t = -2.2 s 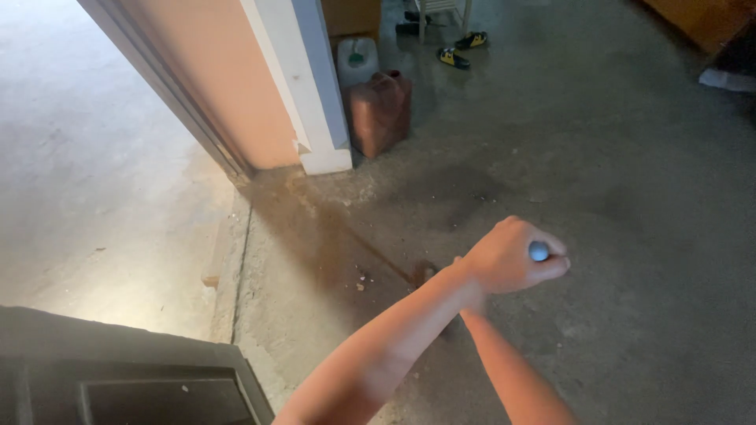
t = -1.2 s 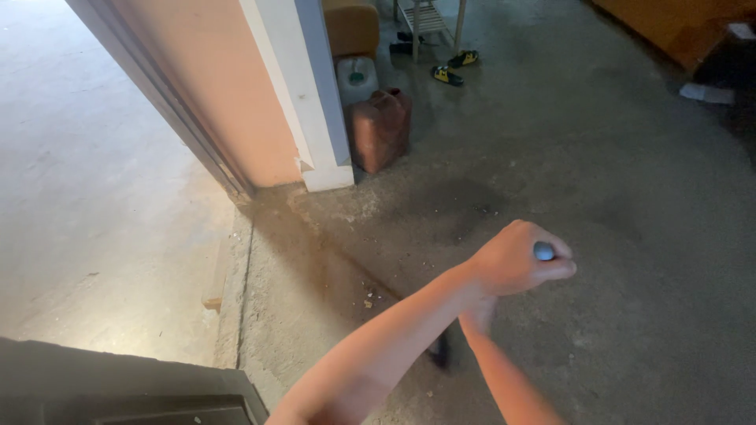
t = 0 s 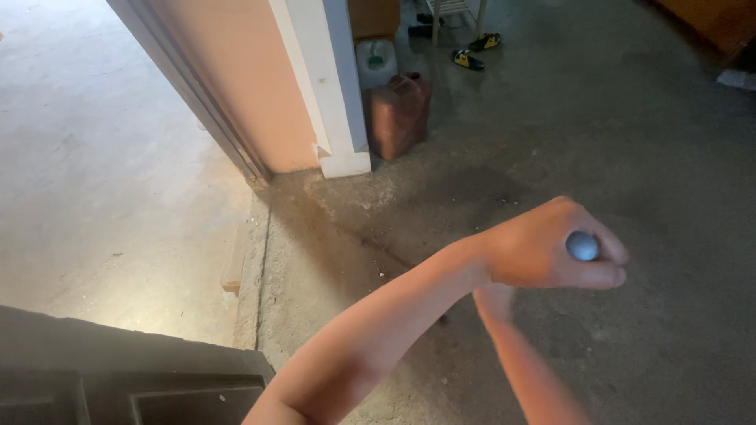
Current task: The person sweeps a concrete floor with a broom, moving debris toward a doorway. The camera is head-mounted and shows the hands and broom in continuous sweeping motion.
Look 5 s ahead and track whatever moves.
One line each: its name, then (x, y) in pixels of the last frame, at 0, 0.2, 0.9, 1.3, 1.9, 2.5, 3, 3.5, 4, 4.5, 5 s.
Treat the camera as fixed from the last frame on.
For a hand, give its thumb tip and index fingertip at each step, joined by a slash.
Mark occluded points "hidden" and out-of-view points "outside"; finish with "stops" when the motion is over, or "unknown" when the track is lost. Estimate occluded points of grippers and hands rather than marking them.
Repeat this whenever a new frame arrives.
broom with blue-capped handle: (581, 246) (573, 249) (627, 264) (632, 284) (730, 191) (693, 207) outside (705, 185) outside outside outside
left hand: (607, 277)/(591, 274) (607, 278)/(610, 270) (668, 278)/(660, 282) (678, 290)/(673, 289) outside outside outside outside outside outside outside
right hand: (480, 265)/(489, 261) (526, 278)/(536, 273) (498, 256)/(502, 261) (611, 268)/(620, 260) (583, 226)/(589, 219) (622, 229)/(631, 212) (654, 195)/(664, 205) (666, 196)/(645, 193) (720, 171)/(697, 162) outside/(751, 179) outside

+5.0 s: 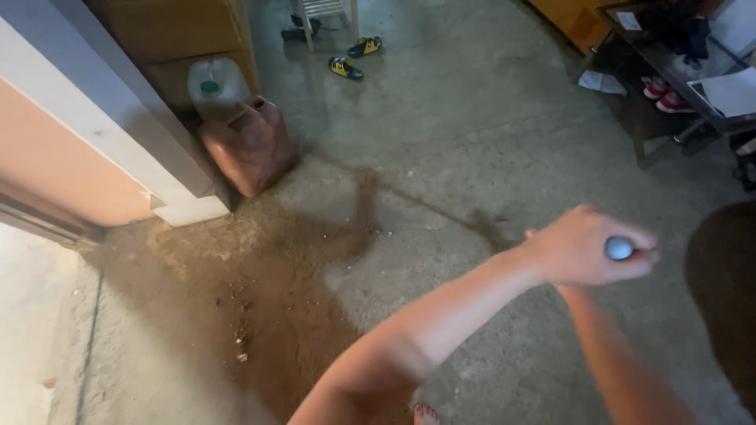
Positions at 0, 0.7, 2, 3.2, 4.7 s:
broom with blue-capped handle: (618, 248) (590, 198) (480, 209) (371, 230) (383, 200)
left hand: (650, 266)/(645, 260) (619, 194)/(616, 193) (492, 204)/(486, 206) (339, 238)/(345, 244) (361, 196)/(368, 199)
right hand: (560, 219)/(548, 232) (497, 208)/(507, 215) (451, 197)/(461, 200) (341, 246)/(351, 232) (382, 211)/(386, 198)

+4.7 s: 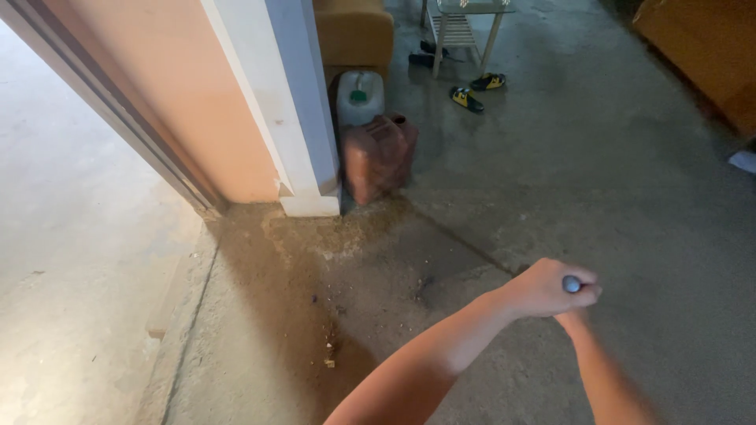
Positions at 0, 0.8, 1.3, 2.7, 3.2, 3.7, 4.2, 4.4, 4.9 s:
broom with blue-capped handle: (572, 284) (573, 244) (546, 215) (501, 242) (511, 185) (422, 250) (374, 239) (383, 279) (338, 301)
left hand: (595, 293)/(592, 294) (604, 242)/(598, 247) (566, 206)/(567, 205) (515, 237)/(514, 239) (514, 182)/(514, 181) (420, 245)/(418, 248) (332, 245)/(339, 242) (346, 285)/(351, 285) (272, 323)/(286, 318)
right hand: (541, 285)/(545, 271) (523, 248)/(529, 235) (491, 237)/(494, 226) (483, 223)/(471, 224) (430, 233)/(429, 231) (416, 233)/(408, 235) (328, 252)/(341, 246) (387, 261)/(390, 256) (313, 283)/(323, 269)

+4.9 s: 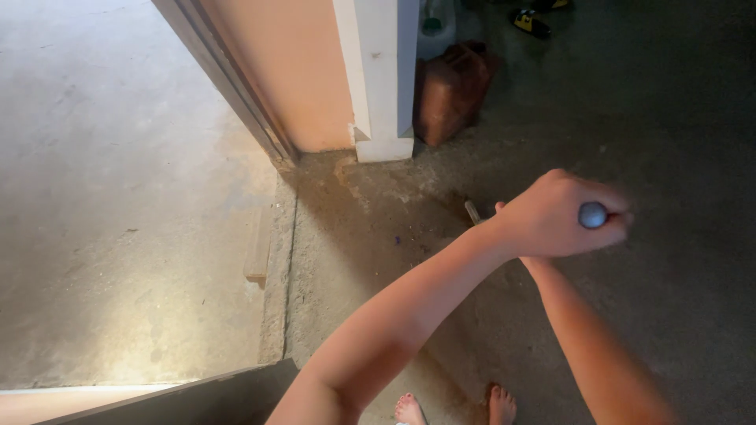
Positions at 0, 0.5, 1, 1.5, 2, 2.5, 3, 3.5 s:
broom with blue-capped handle: (593, 215) (590, 296) (665, 268) (636, 282) (701, 268) (681, 341) (692, 314) (631, 317)
left hand: (624, 225)/(626, 222) (621, 315)/(624, 310) (728, 317)/(725, 307) (697, 325)/(692, 309) outside outside outside (690, 392)/(689, 379)
right hand: (500, 207)/(500, 194) (565, 277)/(572, 267) (524, 253)/(538, 242) (574, 295)/(579, 295) (560, 268)/(566, 267) (616, 353)/(613, 369) (535, 292)/(549, 284) (550, 341)/(551, 348)

